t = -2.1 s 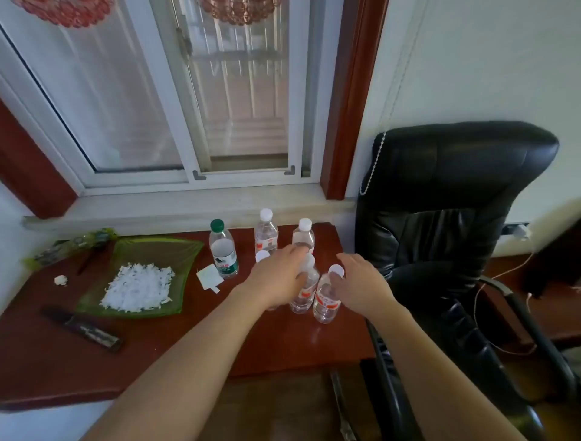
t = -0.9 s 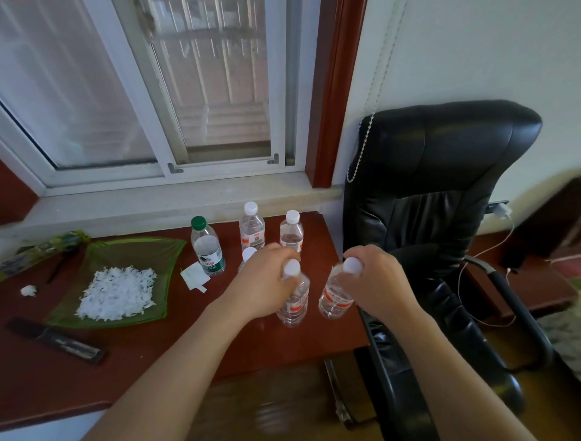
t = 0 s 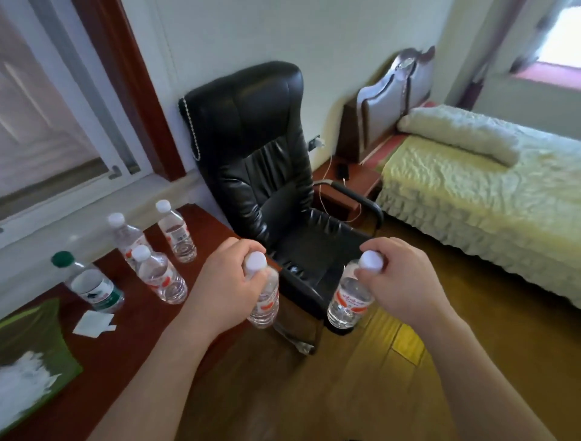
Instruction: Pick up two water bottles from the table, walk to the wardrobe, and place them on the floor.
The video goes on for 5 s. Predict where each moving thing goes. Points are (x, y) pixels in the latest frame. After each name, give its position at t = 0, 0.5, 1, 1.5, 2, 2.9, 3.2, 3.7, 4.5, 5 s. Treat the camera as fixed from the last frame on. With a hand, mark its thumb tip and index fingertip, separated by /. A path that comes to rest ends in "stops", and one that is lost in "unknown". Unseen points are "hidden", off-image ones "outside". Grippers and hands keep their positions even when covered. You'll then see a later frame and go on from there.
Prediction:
white-capped water bottle with red label: (263, 295) (442, 331) outside outside outside outside outside outside outside outside
white-capped water bottle with red label: (351, 294) (570, 377) outside outside outside outside outside outside hidden outside
left hand: (266, 268)/(268, 251) (457, 303)/(456, 284) outside outside outside outside outside outside unknown
right hand: (358, 267)/(358, 244) (578, 344)/outside outside outside outside outside outside outside unknown

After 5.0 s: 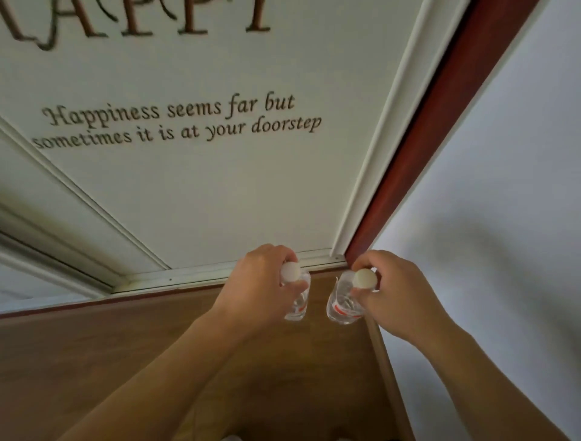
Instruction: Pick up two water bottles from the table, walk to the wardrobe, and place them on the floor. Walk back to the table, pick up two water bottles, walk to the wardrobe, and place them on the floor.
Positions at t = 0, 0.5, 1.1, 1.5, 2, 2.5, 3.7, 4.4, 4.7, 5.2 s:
white-capped water bottle with red label: (296, 294) (306, 309) (312, 311) (315, 307) stops
white-capped water bottle with red label: (348, 298) (330, 307) stops
left hand: (306, 280)/(299, 267) (313, 301)/(307, 295) (322, 303)/(315, 298) (325, 298)/(317, 292) (326, 299)/(318, 293) (326, 301)/(319, 286) (244, 34)/(238, 3) unknown
right hand: (349, 293)/(348, 273) (332, 304)/(329, 294) (332, 300)/(328, 293) (332, 298)/(327, 289) (333, 298)/(329, 288) (331, 299)/(331, 285) (480, 24)/(466, 18) unknown

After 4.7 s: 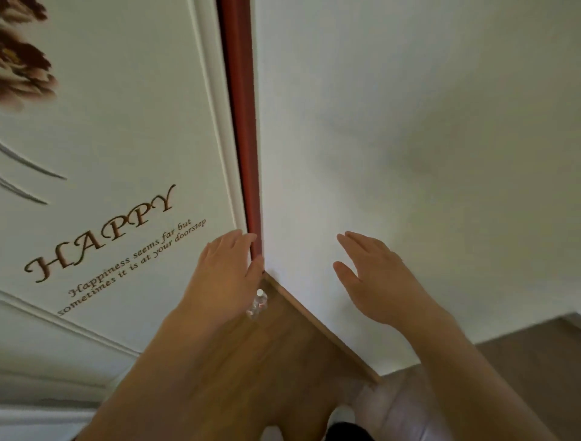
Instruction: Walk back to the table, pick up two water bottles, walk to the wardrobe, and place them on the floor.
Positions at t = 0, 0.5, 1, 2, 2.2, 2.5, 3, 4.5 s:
left hand: (258, 253)/(253, 232) (491, 350)/(480, 303) outside outside unknown
right hand: (337, 258)/(339, 229) outside outside unknown

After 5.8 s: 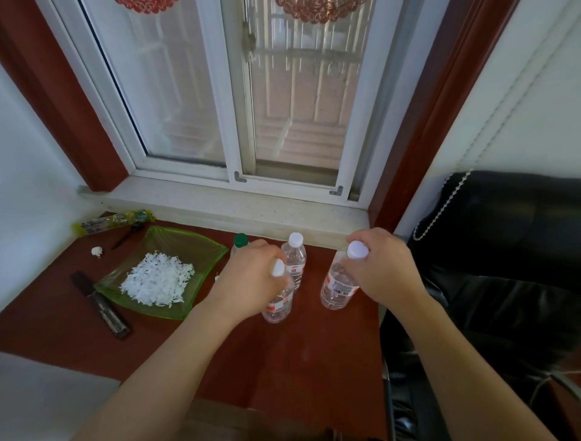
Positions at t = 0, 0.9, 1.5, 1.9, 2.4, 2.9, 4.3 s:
white-capped water bottle with red label: (279, 295) outside hidden hidden hidden hidden hidden
white-capped water bottle with red label: (341, 279) outside hidden hidden hidden hidden hidden
left hand: (286, 277)/(281, 268) outside unknown
right hand: (349, 256)/(347, 244) outside unknown

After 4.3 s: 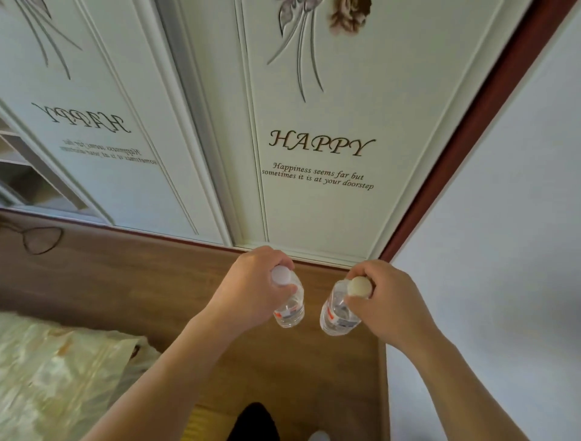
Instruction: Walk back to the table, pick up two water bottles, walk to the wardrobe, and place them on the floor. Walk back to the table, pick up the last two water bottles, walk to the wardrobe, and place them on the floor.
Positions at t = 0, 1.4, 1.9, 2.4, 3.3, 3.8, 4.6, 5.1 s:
white-capped water bottle with red label: (288, 299) (313, 279) (312, 279) stops
white-capped water bottle with red label: (342, 307) (324, 284) stops
left hand: (295, 285)/(294, 271) (315, 276)/(316, 272) (313, 276)/(315, 270) (311, 275)/(311, 266) (309, 232)/(309, 224) (311, 166)/(312, 153) (308, 165)/(316, 145) (347, 221)/(369, 208)
right hand: (349, 299)/(346, 281) (325, 280)/(325, 274) (324, 279)/(326, 272) (325, 280)/(328, 270) (332, 238)/(334, 235) (349, 181)/(354, 170) (370, 185)/(385, 177) (414, 304)/(448, 300)

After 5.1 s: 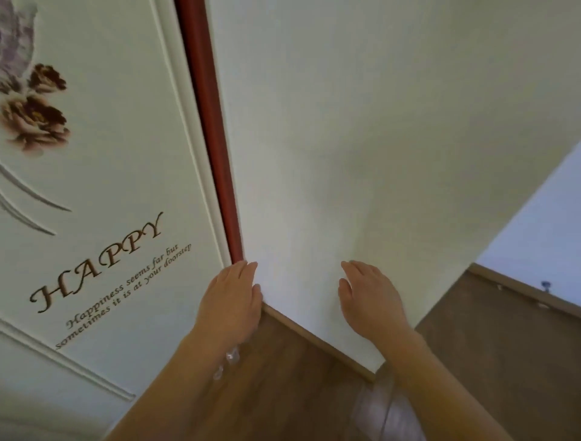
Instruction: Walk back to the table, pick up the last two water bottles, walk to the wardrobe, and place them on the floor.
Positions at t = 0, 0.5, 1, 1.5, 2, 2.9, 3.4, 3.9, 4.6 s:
left hand: (256, 281)/(253, 259) (505, 353)/(493, 321) outside outside outside outside outside outside outside
right hand: (343, 277)/(344, 258) outside outside outside outside outside outside outside outside

